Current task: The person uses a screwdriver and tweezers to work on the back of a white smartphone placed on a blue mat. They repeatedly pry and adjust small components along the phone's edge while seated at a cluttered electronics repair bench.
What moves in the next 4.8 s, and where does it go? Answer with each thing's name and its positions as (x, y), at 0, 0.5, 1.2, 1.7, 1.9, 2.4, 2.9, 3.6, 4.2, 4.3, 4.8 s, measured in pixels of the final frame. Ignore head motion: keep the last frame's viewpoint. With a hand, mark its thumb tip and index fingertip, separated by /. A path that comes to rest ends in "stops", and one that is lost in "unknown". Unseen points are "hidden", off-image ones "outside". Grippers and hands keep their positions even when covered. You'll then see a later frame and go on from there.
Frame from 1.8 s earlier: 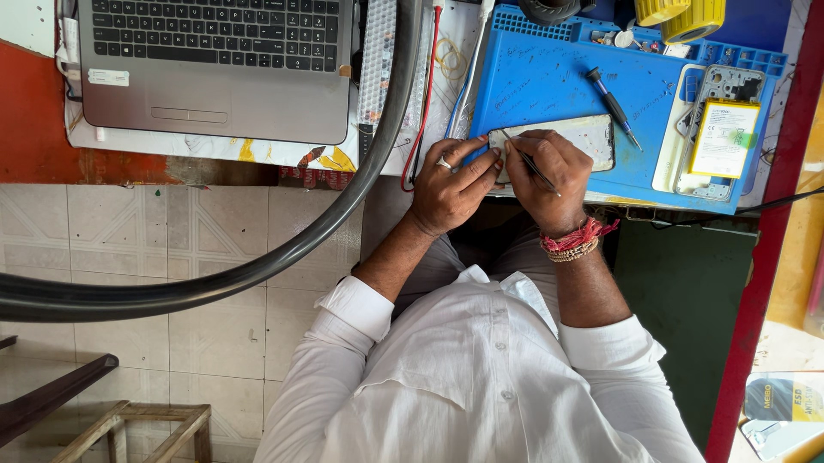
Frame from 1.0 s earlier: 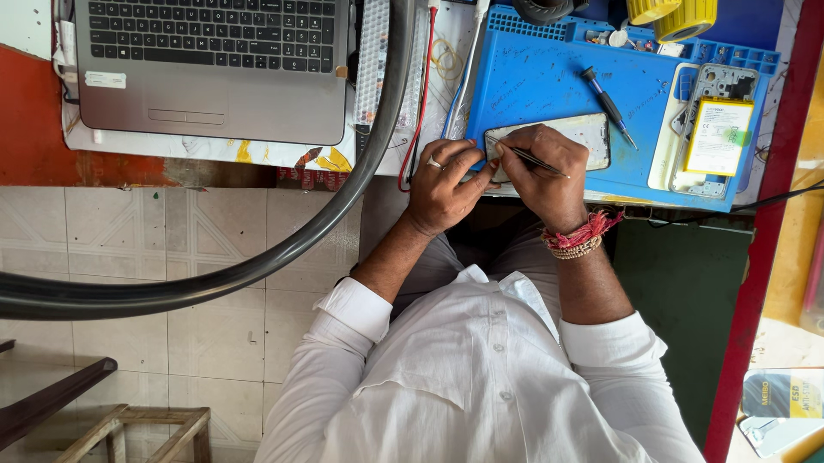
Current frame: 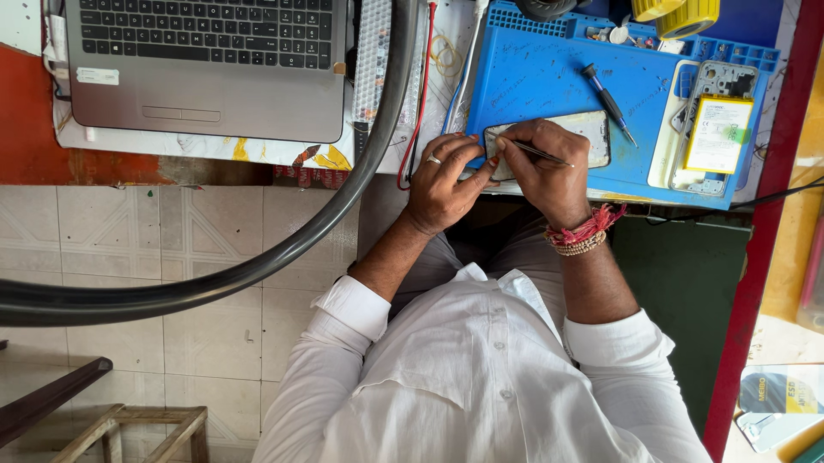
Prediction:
white smartphone frame: (547, 145) (548, 145) (547, 144) (546, 147) (546, 146) (547, 146) (548, 146) (532, 145) (539, 114) stops
left hand: (496, 172)/(495, 162) (496, 173)/(495, 161) (495, 172)/(496, 162) (494, 170)/(496, 163) (493, 169)/(495, 163) (497, 172)/(485, 171) (501, 175)/(489, 171) (502, 197)/(480, 170) (500, 175)/(464, 134) stops
right hand: (501, 141)/(506, 136) (505, 151)/(510, 147) (503, 143)/(508, 142) (503, 140)/(507, 136) (502, 137)/(506, 132) (509, 137)/(513, 136) (521, 137)/(527, 138) (517, 130)/(525, 126) (495, 142)/(499, 136) stops

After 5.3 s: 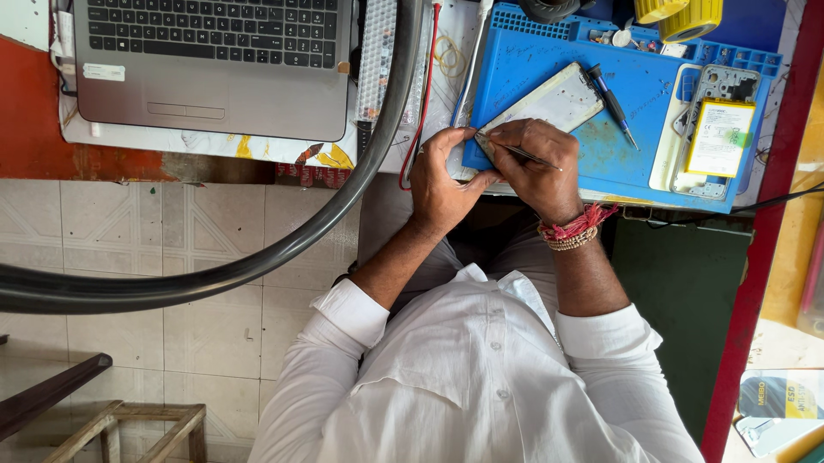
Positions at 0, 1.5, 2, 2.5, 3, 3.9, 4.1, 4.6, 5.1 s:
left hand: (500, 173)/(460, 133) (503, 175)/(458, 124) (506, 176)/(455, 101) (510, 176)/(448, 89) stops
right hand: (490, 146)/(495, 138) (503, 139)/(505, 132) (504, 134)/(509, 129) (505, 138)/(506, 131) (505, 140)/(507, 133) stops

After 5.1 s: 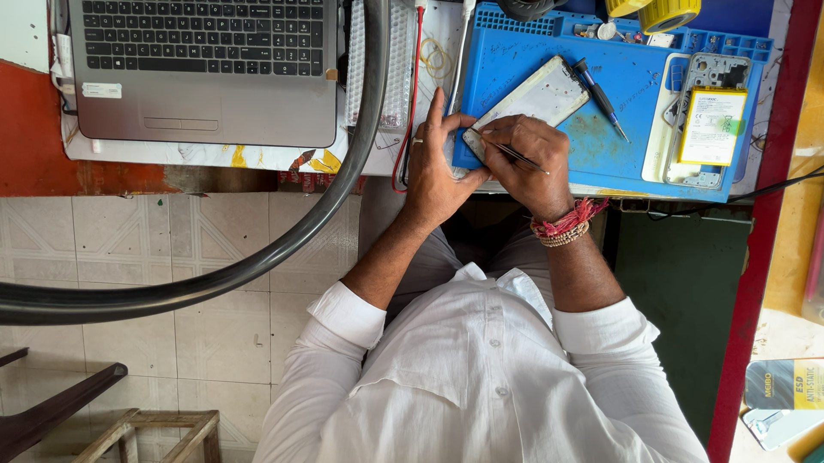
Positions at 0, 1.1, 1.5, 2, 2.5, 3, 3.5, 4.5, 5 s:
metal tweezers: (511, 152) (514, 148) (514, 144) (517, 144) (518, 142) (519, 140) (521, 138) (521, 140) (517, 144)
right hand: (487, 142)/(489, 137) (489, 140)/(491, 133) (492, 136)/(494, 129) (492, 131)/(497, 129) (494, 130)/(498, 127) (496, 128)/(501, 125) (501, 123)/(506, 123) (495, 127)/(501, 125) (493, 131)/(498, 128)

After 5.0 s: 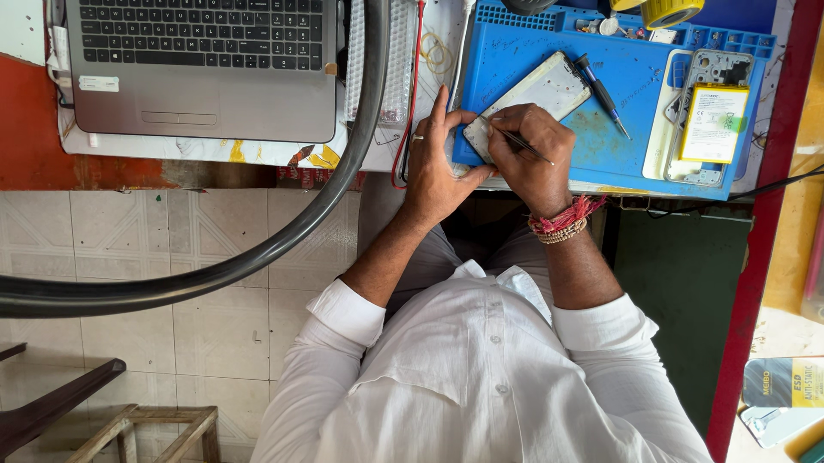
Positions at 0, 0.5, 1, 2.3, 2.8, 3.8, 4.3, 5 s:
metal tweezers: (518, 140) (520, 138) (527, 116) (514, 96) (500, 96) (530, 86) (553, 101) (541, 142)
left hand: (497, 170)/(440, 90) (498, 169)/(441, 90) (498, 172)/(435, 88) (495, 169)/(432, 89) (495, 165)/(432, 86) (495, 170)/(434, 87) (494, 174)/(440, 90) (489, 176)/(480, 143)
right hand: (494, 127)/(498, 124) (496, 127)/(500, 124) (490, 118)/(497, 112) (479, 103)/(490, 109) (471, 105)/(481, 110) (493, 88)/(501, 100) (523, 97)/(532, 97) (508, 132)/(514, 128)

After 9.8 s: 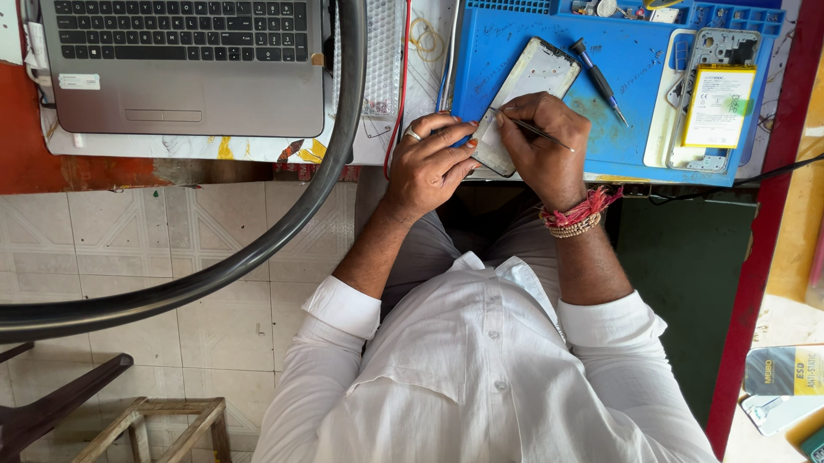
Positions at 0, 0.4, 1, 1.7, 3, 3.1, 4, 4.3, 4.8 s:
metal tweezers: (533, 130) (530, 136) stops
right hand: (500, 116)/(509, 116) (498, 124)/(505, 121) stops

